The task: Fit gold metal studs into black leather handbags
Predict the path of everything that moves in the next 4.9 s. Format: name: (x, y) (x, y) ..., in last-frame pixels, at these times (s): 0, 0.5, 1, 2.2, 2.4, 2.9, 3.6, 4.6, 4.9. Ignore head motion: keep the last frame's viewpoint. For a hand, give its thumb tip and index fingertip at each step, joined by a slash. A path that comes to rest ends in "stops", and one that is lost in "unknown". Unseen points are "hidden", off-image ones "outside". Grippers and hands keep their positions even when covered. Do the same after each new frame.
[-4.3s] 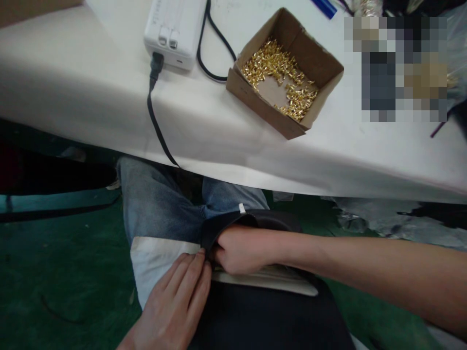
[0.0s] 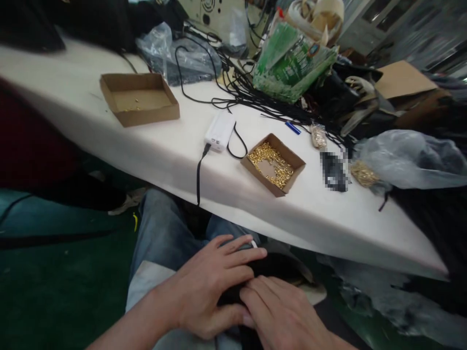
black leather handbag: (281, 292) (289, 276) (277, 275) (275, 280) (269, 285) (271, 282) (268, 277) (278, 289) (276, 288)
left hand: (252, 318)/(255, 282) (247, 302)/(237, 291) (238, 288)/(238, 289) (245, 297)/(241, 305) (237, 288)/(236, 299) (227, 280)/(232, 296) (238, 279)/(238, 297) (243, 290)/(240, 305) (237, 285)/(240, 303)
right hand: (247, 299)/(240, 307) (249, 292)/(236, 291) (248, 296)/(239, 300) (252, 294)/(241, 295) (246, 290)/(235, 292) (240, 296)/(235, 281) (249, 290)/(252, 296) (245, 288)/(247, 291) (249, 288)/(245, 292)

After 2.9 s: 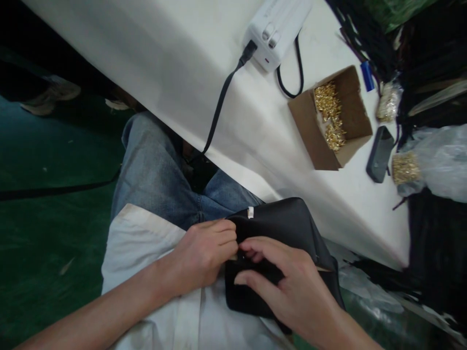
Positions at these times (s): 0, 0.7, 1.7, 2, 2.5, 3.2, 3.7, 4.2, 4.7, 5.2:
black leather handbag: (281, 262) (279, 258) (287, 271) (285, 269) (290, 260) (288, 259) (290, 259) (283, 264) (283, 263) (287, 262)
left hand: (227, 246)/(231, 262) (240, 248)/(237, 264) (245, 261)/(237, 271) (239, 254)/(237, 269) (238, 255)/(238, 271) (241, 258)/(244, 269) (244, 265)/(241, 279) (230, 266)/(227, 289) (229, 257)/(225, 281) (235, 264)/(224, 285)
right hand: (240, 265)/(238, 252) (252, 262)/(258, 274) (247, 259)/(250, 264) (250, 258)/(249, 265) (254, 271)/(246, 273) (261, 272)/(252, 273) (267, 278)/(253, 278) (265, 282)/(253, 282) (259, 273)/(244, 278) (259, 278)/(248, 286)

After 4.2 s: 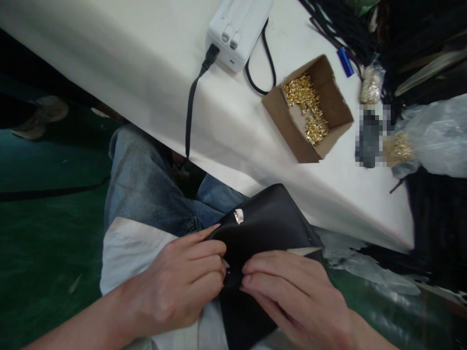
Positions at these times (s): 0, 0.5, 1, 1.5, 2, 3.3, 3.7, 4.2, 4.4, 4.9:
black leather handbag: (271, 262) (272, 261) (277, 260) (275, 260) (280, 261) (274, 276) stops
left hand: (219, 271)/(217, 294) (218, 261)/(216, 286) (224, 267)/(215, 290) (226, 276)/(216, 297) (227, 272)/(218, 290) (215, 237)/(217, 246) (210, 243)/(221, 249) (212, 243)/(227, 244) (212, 248)/(227, 249) (210, 261)/(228, 259)
right hand: (253, 283)/(242, 284) (249, 274)/(233, 281) (248, 280)/(237, 289) (251, 283)/(239, 291) (252, 280)/(247, 292) (227, 254)/(225, 254) (232, 251)/(232, 260) (240, 248)/(241, 258) (241, 246)/(238, 255) (234, 240)/(236, 249)

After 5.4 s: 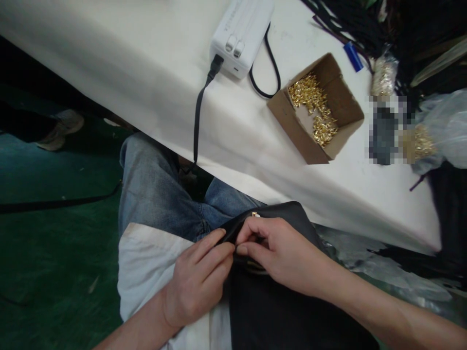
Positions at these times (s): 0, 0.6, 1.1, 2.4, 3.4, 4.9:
black leather handbag: (281, 282) (284, 273) (287, 274) (288, 266) (289, 279) (290, 290)
left hand: (219, 259)/(234, 259) (221, 254)/(235, 260) (231, 259)/(246, 256) (225, 268)/(239, 266) (233, 268)/(240, 276) (227, 278)/(239, 282)
right hand: (240, 246)/(242, 251) (247, 259)/(236, 265) (248, 267)/(246, 276) (256, 276)/(250, 277) (253, 263)/(249, 265) (248, 262)/(254, 270)

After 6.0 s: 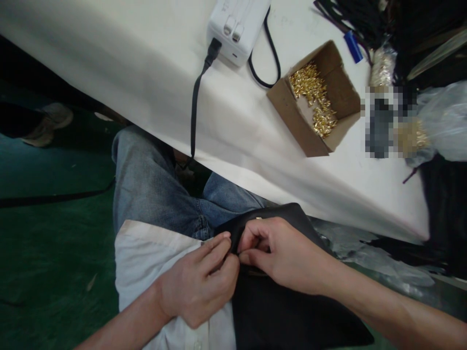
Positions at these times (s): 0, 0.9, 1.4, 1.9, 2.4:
left hand: (224, 277)/(236, 274) (229, 278)/(237, 286) (224, 269)/(232, 276) (222, 269)/(234, 274) (224, 257)/(237, 265)
right hand: (246, 256)/(246, 259) (254, 254)/(253, 266) (248, 252)/(244, 257) (250, 255)/(248, 261) (252, 253)/(249, 262)

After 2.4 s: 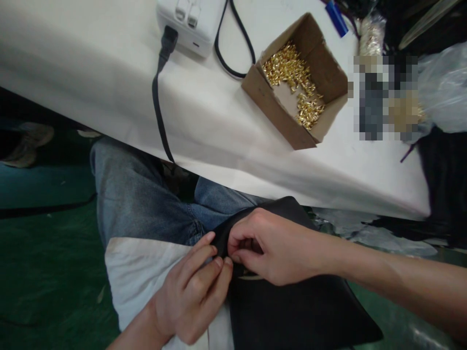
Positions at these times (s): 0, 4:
black leather handbag: (288, 282) (259, 270)
left hand: (217, 266)/(231, 272) (217, 296)/(216, 264)

